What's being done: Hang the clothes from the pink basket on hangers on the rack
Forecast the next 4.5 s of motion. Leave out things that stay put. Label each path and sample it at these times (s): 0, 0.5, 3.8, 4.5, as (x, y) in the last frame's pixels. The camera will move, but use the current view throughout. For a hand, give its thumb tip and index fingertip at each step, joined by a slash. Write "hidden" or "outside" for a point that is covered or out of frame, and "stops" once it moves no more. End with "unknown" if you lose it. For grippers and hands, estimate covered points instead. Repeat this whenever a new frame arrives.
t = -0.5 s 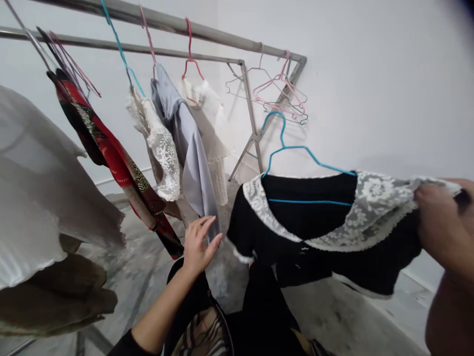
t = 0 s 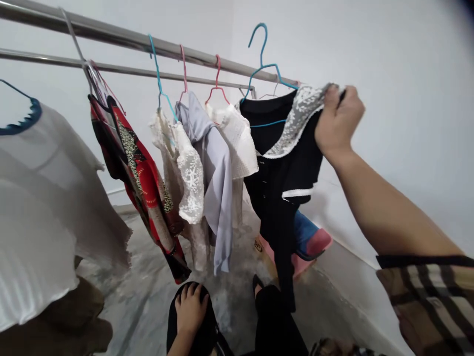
black top with white lace collar: (283, 168) (254, 154) (272, 152) (272, 152)
blue wire hanger: (265, 74) (243, 93) hidden (247, 93)
blue ruffled blouse: (304, 232) (304, 232) hidden (346, 241)
right hand: (334, 81)/(326, 103) (264, 118)/(265, 123) unknown

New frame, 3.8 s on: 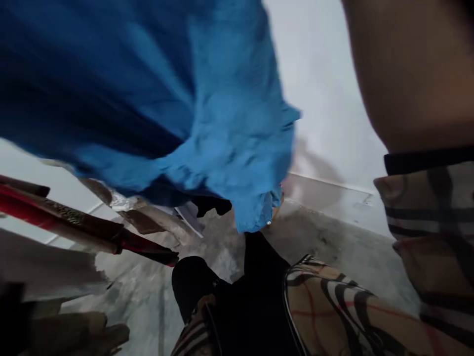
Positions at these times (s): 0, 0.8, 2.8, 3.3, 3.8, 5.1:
blue ruffled blouse: hidden (200, 186) hidden (132, 195) (165, 200) (189, 209)
pale pink wire hanger: hidden hidden (158, 29) (235, 40) (287, 194) (234, 161)

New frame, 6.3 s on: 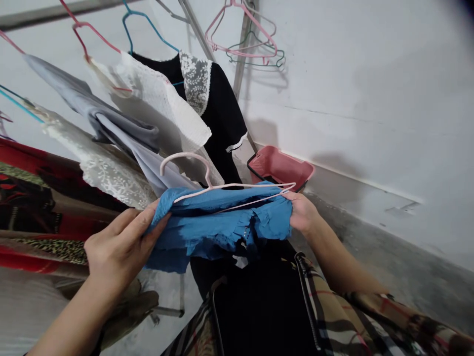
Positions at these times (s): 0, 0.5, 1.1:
blue ruffled blouse: (218, 222) (220, 224) (234, 225)
pale pink wire hanger: (218, 193) (216, 205) (231, 206)
left hand: (157, 217)/(163, 199) (156, 232)/(164, 219) (181, 217)/(182, 209)
right hand: (276, 194)/(268, 189) (286, 188)/(282, 183) (291, 209)/(282, 205)

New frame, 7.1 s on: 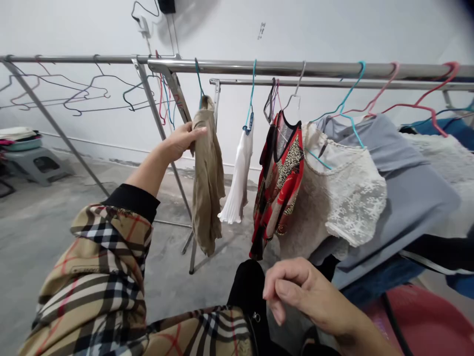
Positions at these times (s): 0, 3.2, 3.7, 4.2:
olive khaki garment: (207, 178) hidden outside outside

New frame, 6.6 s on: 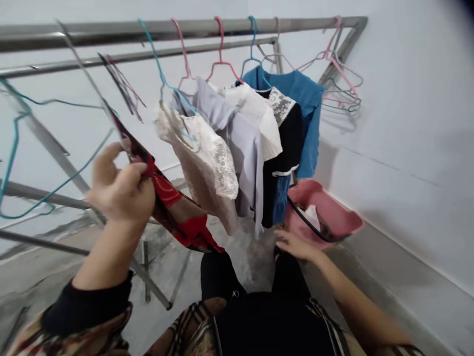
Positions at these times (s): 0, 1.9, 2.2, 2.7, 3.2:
red patterned top: (170, 203) (326, 196) (315, 220) stops
cream lace top: (204, 163) (210, 181) (202, 179) (202, 192) (196, 200)
turquoise wire hanger: (169, 89) (166, 95) (167, 98) (166, 101) (160, 95)
left hand: (144, 171)/(147, 168) (201, 159)/(197, 168) (197, 169)/(199, 176) (194, 168)/(181, 171) (177, 167)/(169, 166)
right hand: (276, 244)/(270, 234) (331, 178)/(334, 169) (279, 232)/(273, 223) (264, 245)/(257, 238) (264, 249)/(258, 242)

